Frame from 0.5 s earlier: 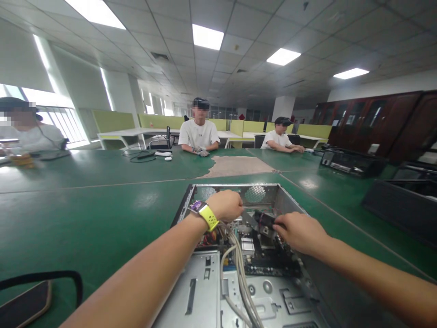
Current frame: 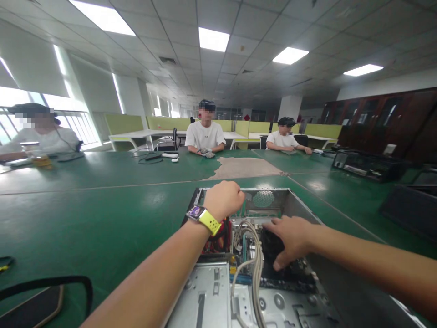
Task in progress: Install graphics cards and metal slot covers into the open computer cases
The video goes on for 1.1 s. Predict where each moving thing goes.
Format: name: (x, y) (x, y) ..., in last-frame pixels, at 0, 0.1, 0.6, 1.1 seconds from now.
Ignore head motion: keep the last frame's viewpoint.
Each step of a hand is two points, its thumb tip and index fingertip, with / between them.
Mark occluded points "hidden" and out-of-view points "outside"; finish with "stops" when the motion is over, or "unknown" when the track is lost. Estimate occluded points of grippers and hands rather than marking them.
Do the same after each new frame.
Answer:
black CPU cooler fan: (274, 244) (273, 245) (274, 238) (269, 235)
left hand: (240, 195)/(237, 202) (242, 196)/(238, 203) (248, 198)/(243, 206) (249, 203)/(247, 208)
right hand: (279, 268)/(267, 229) (287, 272)/(263, 229) (293, 284)/(294, 280) (276, 262)/(270, 259)

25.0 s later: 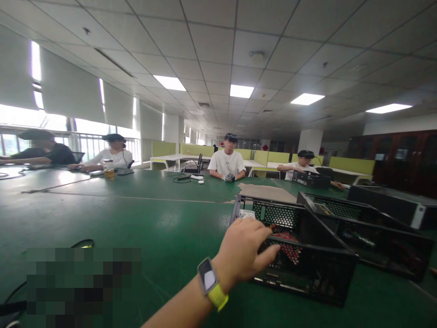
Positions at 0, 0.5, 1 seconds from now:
left hand: (279, 261)/(270, 250) (278, 248)/(272, 241) (205, 208)/(209, 218)

